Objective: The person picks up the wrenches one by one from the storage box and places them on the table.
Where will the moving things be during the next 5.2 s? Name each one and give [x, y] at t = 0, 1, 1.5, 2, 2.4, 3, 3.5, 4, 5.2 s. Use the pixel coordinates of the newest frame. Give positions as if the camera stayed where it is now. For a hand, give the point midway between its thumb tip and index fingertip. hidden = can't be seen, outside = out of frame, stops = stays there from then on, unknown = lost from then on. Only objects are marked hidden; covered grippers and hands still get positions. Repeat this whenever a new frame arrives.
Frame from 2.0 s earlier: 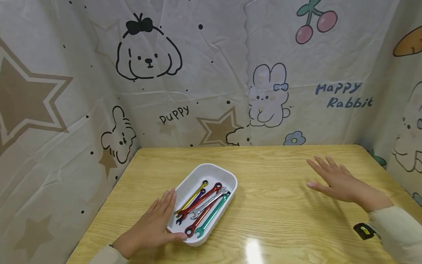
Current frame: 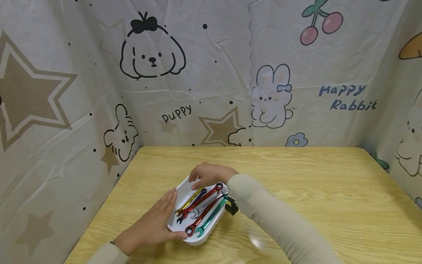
right hand: [191, 184] [188, 195] [189, 196] [191, 198] [196, 200] [197, 200] [198, 201] [200, 201] [198, 196]

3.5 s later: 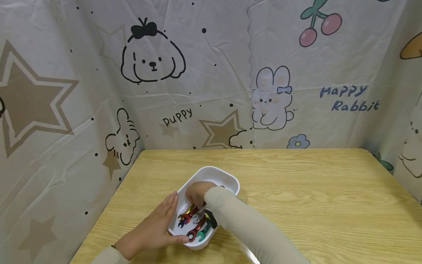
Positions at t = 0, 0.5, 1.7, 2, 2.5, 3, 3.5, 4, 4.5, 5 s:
yellow wrench: [192, 207] [193, 207] [196, 201] [200, 195] [202, 182] [236, 157] [260, 166] [266, 181] [267, 185] [267, 187]
right hand: [199, 204] [201, 205] [199, 199] [202, 194] [199, 181] [233, 157] [257, 163] [263, 174] [263, 180] [265, 183]

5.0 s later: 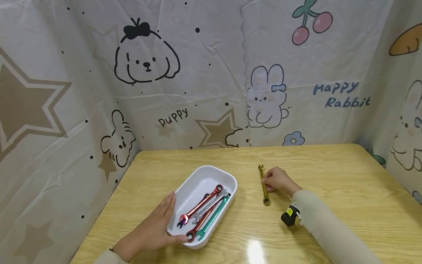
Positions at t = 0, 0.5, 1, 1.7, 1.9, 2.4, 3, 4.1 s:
right hand: [261, 181] [262, 181] [262, 182] [262, 182] [262, 182] [257, 171] [226, 162] [190, 183]

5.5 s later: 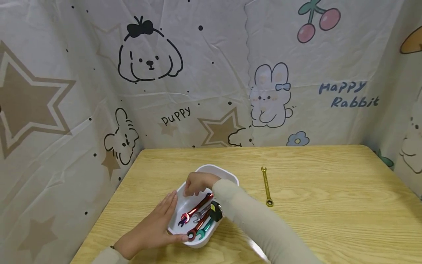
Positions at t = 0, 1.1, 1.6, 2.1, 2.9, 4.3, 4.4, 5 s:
red wrench: [200, 204] [197, 207] [197, 206] [196, 206] [197, 204] [216, 163] [225, 158] [269, 160]
right hand: [187, 195] [201, 205] [200, 203] [200, 202] [199, 201] [215, 162] [223, 156] [265, 153]

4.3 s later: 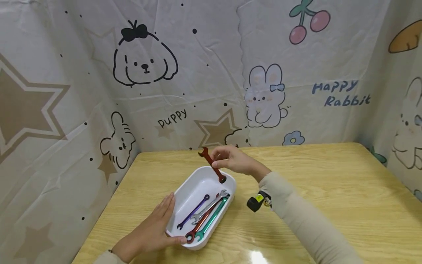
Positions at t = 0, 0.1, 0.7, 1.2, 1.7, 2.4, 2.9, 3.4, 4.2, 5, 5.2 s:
red wrench: [212, 164] [221, 159] [264, 159] [276, 178] [275, 184] [274, 185] stops
right hand: [212, 163] [220, 157] [261, 153] [271, 171] [272, 177] [273, 180] [272, 180] [272, 181] [273, 181] [225, 158] [208, 162]

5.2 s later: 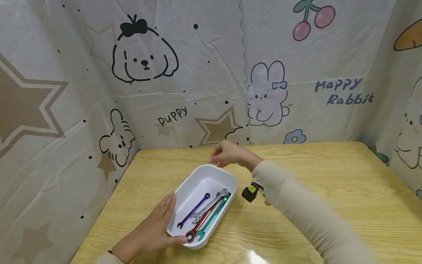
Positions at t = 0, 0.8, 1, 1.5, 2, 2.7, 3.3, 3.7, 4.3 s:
right hand: [210, 161] [188, 178] [189, 182] [186, 189] [188, 199] [196, 206] stops

